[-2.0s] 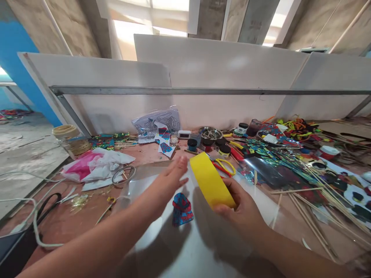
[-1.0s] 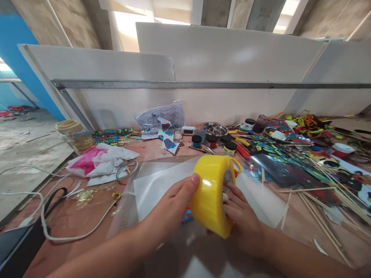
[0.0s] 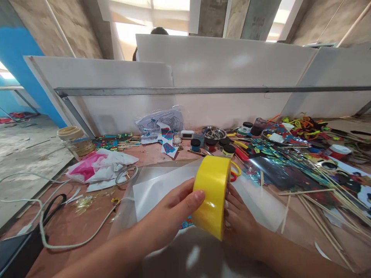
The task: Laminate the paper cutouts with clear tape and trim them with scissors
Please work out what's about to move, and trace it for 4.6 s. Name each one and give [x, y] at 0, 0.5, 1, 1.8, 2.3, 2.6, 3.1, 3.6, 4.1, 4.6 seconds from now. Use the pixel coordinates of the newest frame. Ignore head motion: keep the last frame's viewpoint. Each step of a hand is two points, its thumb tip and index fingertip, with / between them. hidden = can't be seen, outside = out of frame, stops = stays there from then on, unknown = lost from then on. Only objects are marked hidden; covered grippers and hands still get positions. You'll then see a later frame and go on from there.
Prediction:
left hand: [205, 190]/[218, 184] [200, 199]/[214, 190] [198, 177]/[214, 191] [204, 191]/[218, 189] [203, 195]/[213, 189] [202, 202]/[213, 189] [212, 190]/[220, 189] [221, 208]/[216, 188] [213, 218]/[217, 193] [214, 200]/[216, 188]
right hand: [215, 213]/[205, 211] [220, 217]/[207, 217] [221, 219]/[209, 216] [217, 226]/[201, 207] [217, 220]/[204, 212] [219, 221]/[204, 204] stops

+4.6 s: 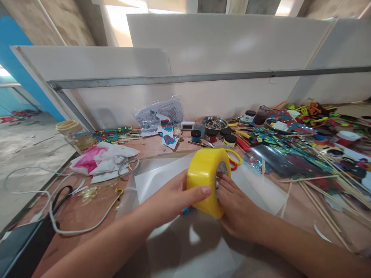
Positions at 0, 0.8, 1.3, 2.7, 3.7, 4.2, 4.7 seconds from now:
left hand: [213, 187]/[216, 176] [189, 173]/[199, 174] [188, 173]/[192, 175] [187, 176]/[191, 178] [202, 189]/[211, 181] [190, 173]/[196, 164] [186, 175]/[195, 177]
right hand: [220, 208]/[205, 201] [223, 215]/[210, 207] [223, 216]/[206, 205] [220, 215]/[204, 205] [220, 203]/[207, 201] [224, 209]/[208, 197] [221, 211]/[208, 203]

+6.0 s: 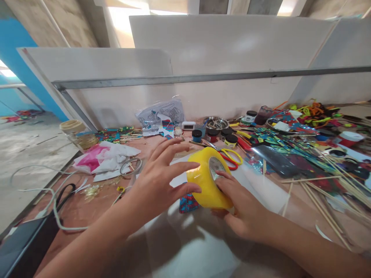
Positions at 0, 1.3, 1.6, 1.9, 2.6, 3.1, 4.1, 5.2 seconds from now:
yellowish roll of clear packing tape: [211, 180] [207, 199] [210, 183] [207, 176] [212, 183] [211, 187] [206, 194] [207, 191]
left hand: [199, 184]/[198, 166] [181, 166]/[191, 173] [164, 136]/[172, 136] unknown
right hand: [217, 208]/[209, 192] [217, 228]/[208, 190] [218, 215]/[212, 189] [214, 203]/[206, 185] [221, 196]/[219, 194] [224, 207]/[220, 206] [222, 202]/[207, 181] [219, 194]/[209, 177]

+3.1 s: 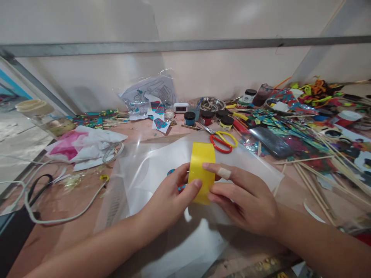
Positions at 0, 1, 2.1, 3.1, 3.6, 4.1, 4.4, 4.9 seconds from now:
yellowish roll of clear packing tape: [202, 173] [196, 181] [197, 178] [203, 174] [201, 172] [203, 171] [203, 171] [205, 176]
left hand: [203, 179]/[206, 169] [197, 192]/[199, 179] [195, 191]/[201, 173] [186, 190]/[206, 193] [173, 208]/[188, 212] [195, 185]/[209, 176] [197, 189]/[204, 188] unknown
right hand: [215, 195]/[211, 194] [213, 188]/[196, 167] [210, 180]/[198, 163] [210, 176]/[200, 157] [215, 165]/[201, 151] [213, 165]/[204, 148] [214, 165]/[203, 148] [216, 157]/[205, 144]

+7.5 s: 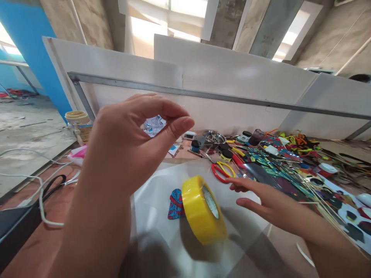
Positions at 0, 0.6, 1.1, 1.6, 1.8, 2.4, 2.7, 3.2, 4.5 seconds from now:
yellowish roll of clear packing tape: [204, 210] [206, 205] [210, 208] [209, 210] [208, 211] [211, 199] [210, 196] [197, 192] [194, 199]
left hand: [190, 117]/[189, 119] [164, 110]/[163, 110] [182, 103]/[182, 111] unknown
right hand: [232, 198]/[223, 181] [207, 219]/[201, 194] [217, 224]/[213, 216] [230, 224]/[215, 173] [207, 176]/[204, 175] [221, 144]/[221, 149] [227, 152]/[227, 158] [282, 97]/[279, 102] [226, 116]/[204, 146]

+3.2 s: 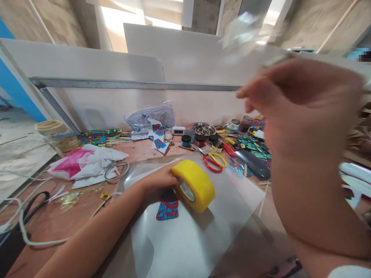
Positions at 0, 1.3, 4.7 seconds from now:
yellowish roll of clear packing tape: [193, 185] [188, 194] [217, 203]
left hand: [186, 184]/[194, 168] [173, 146]/[180, 160] unknown
right hand: [248, 80]/[245, 87] [203, 107]/[189, 141] [242, 215]/[253, 245]

